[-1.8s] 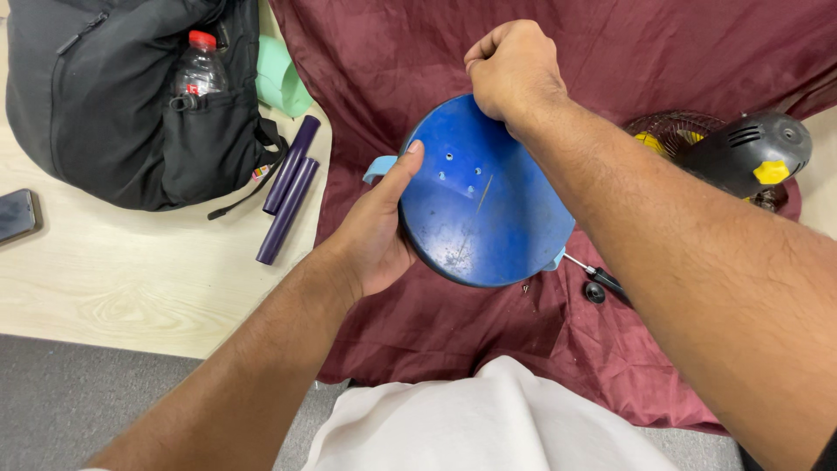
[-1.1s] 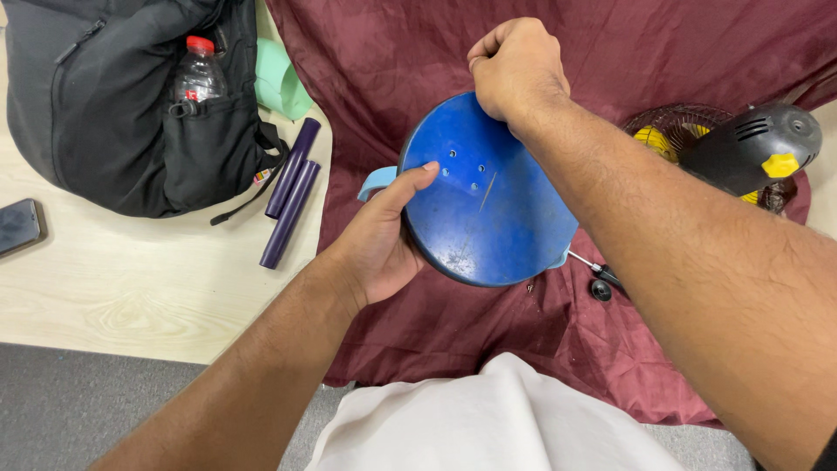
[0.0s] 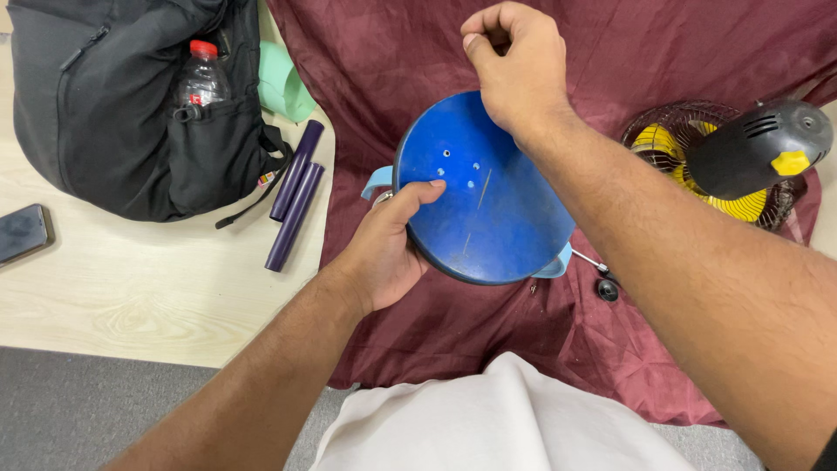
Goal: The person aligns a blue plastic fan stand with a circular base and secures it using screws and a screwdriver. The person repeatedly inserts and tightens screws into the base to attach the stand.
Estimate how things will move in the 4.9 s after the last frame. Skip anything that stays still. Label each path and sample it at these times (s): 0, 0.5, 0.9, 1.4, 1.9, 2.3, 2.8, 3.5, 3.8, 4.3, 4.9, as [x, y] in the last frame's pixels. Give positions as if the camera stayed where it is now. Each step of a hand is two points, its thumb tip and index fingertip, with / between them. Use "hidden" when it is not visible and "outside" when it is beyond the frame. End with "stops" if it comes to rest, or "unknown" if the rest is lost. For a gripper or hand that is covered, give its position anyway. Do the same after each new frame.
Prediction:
round blue fan base: [485, 188] [484, 186] [486, 188] [487, 185] [487, 185] [479, 184] [475, 184] [474, 180] [471, 178] [480, 173] [540, 189]
light blue U-shaped fan stand: [379, 179] [377, 179] [379, 185] [379, 187] [378, 190] [373, 194] [370, 194] [362, 194] [355, 186] [361, 159] [411, 165]
black-handled screwdriver: [607, 271] [607, 271] [607, 271] [607, 271] [607, 271] [607, 271] [621, 282] [639, 146] [615, 105] [694, 118] outside
small brass screw: hidden [448, 137] [448, 150] [446, 149] [446, 149] [437, 150] [428, 151] [430, 146] [431, 142] [451, 134] [513, 155]
left hand: [438, 182]/[463, 176] [433, 178]/[458, 175] [438, 178]/[464, 173] [444, 180]/[465, 175] [444, 180]/[464, 173] [433, 181]/[452, 177] [425, 182]/[442, 174] [429, 180]/[443, 172] [427, 176]/[445, 174] [445, 173]/[449, 166] [518, 201]/[501, 176]
right hand: [469, 31]/[468, 31] [459, 140]/[453, 142] [450, 150]/[448, 153] [450, 149]/[454, 153] [447, 143]/[456, 160] [623, 91]/[612, 113] [615, 299]/[627, 271] [649, 172]/[640, 126] [629, 150]/[618, 99] [661, 162]/[653, 118] [782, 184]/[780, 131]

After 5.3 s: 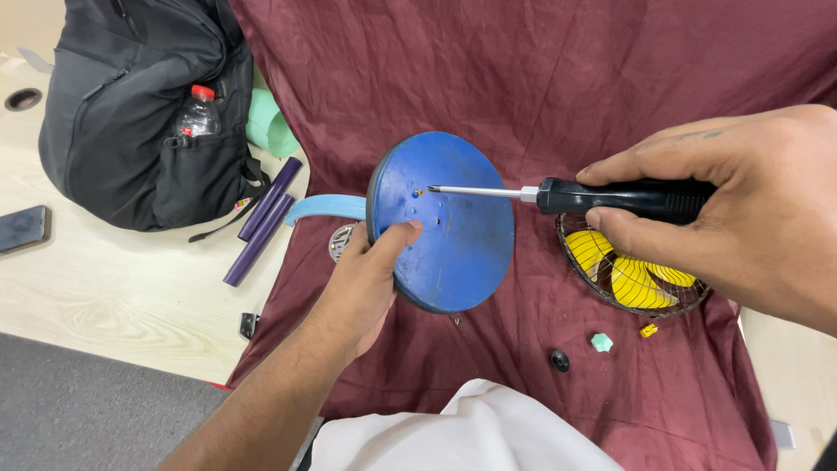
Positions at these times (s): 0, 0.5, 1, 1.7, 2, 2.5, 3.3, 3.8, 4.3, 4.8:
round blue fan base: [441, 222] [443, 221] [446, 217] [460, 216] [456, 219] [434, 214] [430, 210] [427, 210] [437, 237] [444, 239]
light blue U-shaped fan stand: [330, 205] [333, 205] [335, 202] [351, 175] [344, 182] [313, 185] [305, 177] [306, 193] [326, 192] [332, 181]
black-handled screwdriver: [569, 196] [547, 196] [556, 202] [619, 182] [620, 207] [574, 228] [581, 224] [570, 233] [595, 241] [605, 259]
small brass screw: [417, 194] [421, 191] [425, 188] [452, 190] [454, 197] [424, 194] [426, 197] [419, 193] [440, 214] [456, 218]
left hand: [414, 226]/[414, 217] [417, 224]/[416, 219] [426, 223]/[416, 221] [449, 227]/[427, 210] [425, 202]/[415, 195] [398, 193]/[391, 181] [374, 180]/[393, 175] [387, 184]/[400, 177] [407, 202]/[417, 192] [419, 206]/[417, 190]
right hand: [600, 216]/[585, 175] [583, 217]/[574, 176] [611, 247]/[608, 192] [674, 217]/[668, 170] [659, 241]/[661, 194] [627, 240]/[618, 214] [629, 242]/[630, 221] [606, 265]/[622, 243] [651, 266]/[647, 243] [657, 270]/[651, 255]

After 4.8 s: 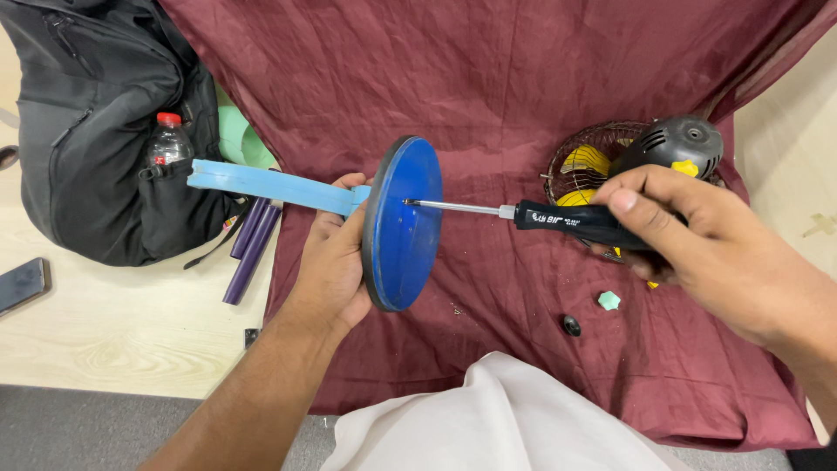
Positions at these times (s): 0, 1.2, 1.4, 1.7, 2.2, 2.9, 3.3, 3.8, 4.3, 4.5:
round blue fan base: [403, 224] [445, 244] [446, 245] [441, 243] [434, 243] [458, 239] [463, 243] [461, 242] [457, 239] [447, 238]
light blue U-shaped fan stand: [277, 186] [331, 199] [330, 196] [324, 194] [317, 198] [340, 193] [344, 199] [344, 202] [330, 205] [318, 201]
black-handled screwdriver: [547, 217] [585, 259] [583, 257] [578, 251] [565, 251] [595, 245] [599, 247] [609, 233] [595, 215] [581, 216]
small brass screw: [408, 201] [456, 227] [457, 225] [451, 224] [442, 222] [469, 218] [475, 220] [475, 220] [463, 214] [454, 215]
left hand: [370, 195]/[368, 180] [419, 213]/[415, 200] [424, 212]/[415, 196] [417, 214]/[413, 198] [410, 212]/[406, 199] [434, 208]/[426, 196] [441, 214]/[429, 200] [440, 212]/[426, 201] [433, 210]/[420, 202] [424, 211]/[413, 200]
right hand: [613, 219]/[609, 205] [643, 292]/[634, 257] [652, 276]/[641, 244] [646, 284]/[638, 256] [648, 257]/[630, 278] [665, 282]/[656, 244] [667, 274]/[656, 241] [671, 262]/[656, 223] [665, 218]/[647, 217] [657, 209]/[648, 235]

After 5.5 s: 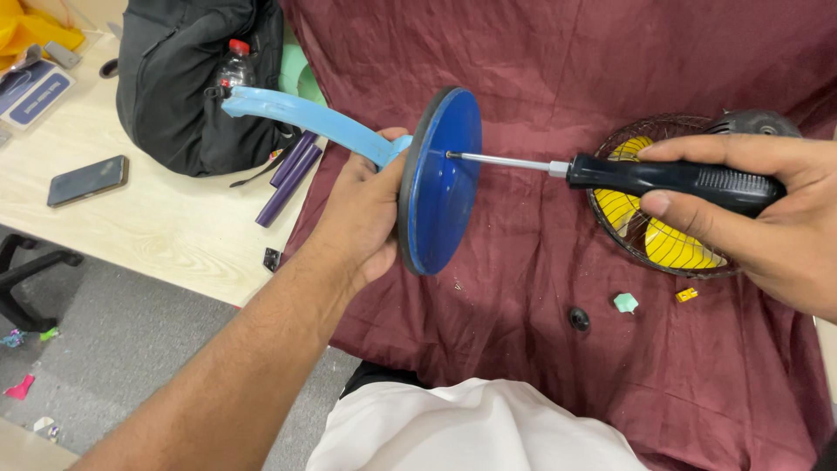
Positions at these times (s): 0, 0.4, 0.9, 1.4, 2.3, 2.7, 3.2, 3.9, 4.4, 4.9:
round blue fan base: [439, 181] [451, 168] [448, 179] [445, 177] [423, 189] [452, 176] [452, 190] [429, 165] [438, 238] [438, 244]
light blue U-shaped fan stand: [316, 119] [328, 95] [326, 104] [332, 99] [309, 127] [341, 133] [365, 183] [384, 187] [396, 189] [395, 196]
black-handled screwdriver: [608, 174] [624, 170] [619, 176] [600, 190] [637, 176] [579, 284] [570, 309] stops
small brass screw: [449, 154] [462, 143] [460, 151] [456, 155] [425, 166] [433, 158] [416, 169] [388, 166] [406, 243] [407, 253]
left hand: [420, 141]/[423, 143] [430, 128]/[430, 125] [431, 135]/[434, 136] [430, 135]/[435, 139] [399, 145]/[412, 148] [390, 144]/[419, 153] [388, 174]/[413, 177] [365, 191]/[390, 202] [332, 244]/[335, 246] [333, 238]/[331, 218]
right hand: [653, 199]/[646, 159] [687, 176]/[664, 177] [677, 207]/[679, 165] [676, 181]/[649, 219] [687, 215]/[671, 184] [593, 314]/[604, 290] [600, 216]/[551, 231] [444, 182]/[453, 159] [462, 253]/[467, 232] [471, 262]/[482, 234]

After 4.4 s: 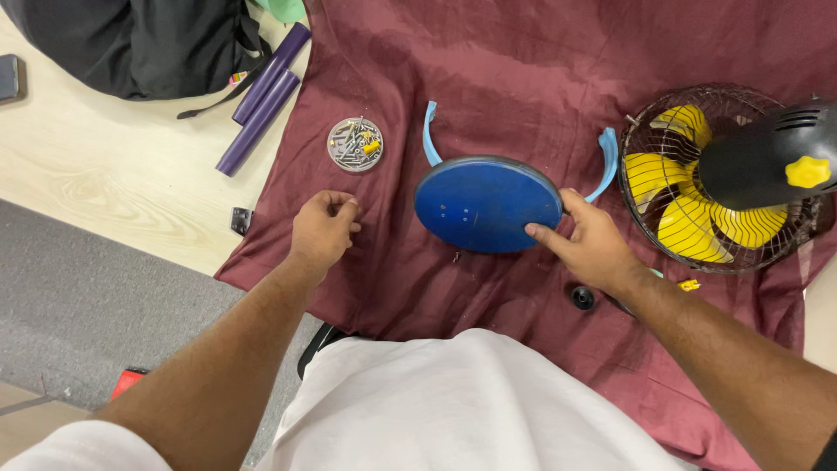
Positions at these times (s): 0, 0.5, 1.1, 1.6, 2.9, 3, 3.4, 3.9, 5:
round blue fan base: [488, 205] [487, 214] [498, 225] [498, 225] [498, 225] [498, 225] [498, 225] [516, 215] [620, 123]
light blue U-shaped fan stand: [430, 137] [430, 147] [444, 155] [444, 155] [444, 155] [444, 155] [444, 155] [463, 123] [500, 208]
small brass screw: [442, 207] [443, 218] [454, 228] [454, 228] [454, 228] [454, 228] [454, 228] [471, 226] [577, 186]
small silver screw: hidden hidden hidden hidden [520, 296] [532, 303] [532, 312] [529, 318] [721, 210]
left hand: [353, 205]/[352, 205] [349, 195]/[345, 169] [345, 169]/[337, 165] [350, 173]/[343, 172] [515, 294]/[515, 299] [523, 304]/[524, 308] [529, 311]/[522, 310] [507, 219]/[525, 164] [587, 125]/[598, 130]
right hand: [529, 232]/[532, 206] [539, 243]/[551, 210] [565, 251]/[574, 230] [566, 252]/[575, 236] [530, 325]/[532, 303] [537, 324]/[537, 306] [537, 326]/[537, 311] [527, 326]/[531, 325] [713, 226]/[724, 225]

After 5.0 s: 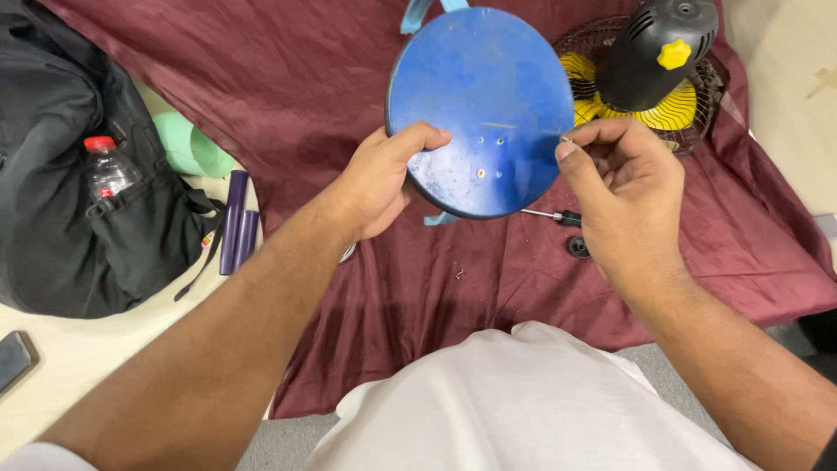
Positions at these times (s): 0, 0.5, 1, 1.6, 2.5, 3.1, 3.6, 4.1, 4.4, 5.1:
round blue fan base: [480, 113] [471, 127] [465, 99] [467, 95] [472, 101] [443, 119] [456, 86] [462, 80] [464, 81] [469, 68]
light blue U-shaped fan stand: [438, 220] [480, 248] [470, 246] [467, 244] [453, 250] [469, 263] [468, 248] [468, 248] [466, 249] [471, 239]
small brass screw: [480, 173] [479, 180] [486, 157] [480, 156] [478, 168] [448, 189] [455, 150] [466, 146] [473, 149] [479, 133]
small silver screw: [564, 139] [558, 125] [575, 98] [576, 107] [598, 37] [559, 36] hidden hidden hidden hidden
left hand: [439, 134]/[457, 130] [424, 158]/[455, 141] [398, 132]/[448, 100] [372, 99]/[442, 78] [309, 94]/[444, 78] [444, 103]/[499, 110] [459, 54]/[514, 65] [460, 51]/[512, 61] [459, 54]/[507, 63] [465, 61]/[507, 65]
right hand: [566, 152]/[573, 147] [558, 134]/[564, 122] [573, 111]/[585, 97] [575, 120]/[588, 105] [616, 54]/[613, 56] [568, 40]/[570, 49] outside/[598, 36] outside/[615, 38] outside/[625, 42] outside/[630, 8]

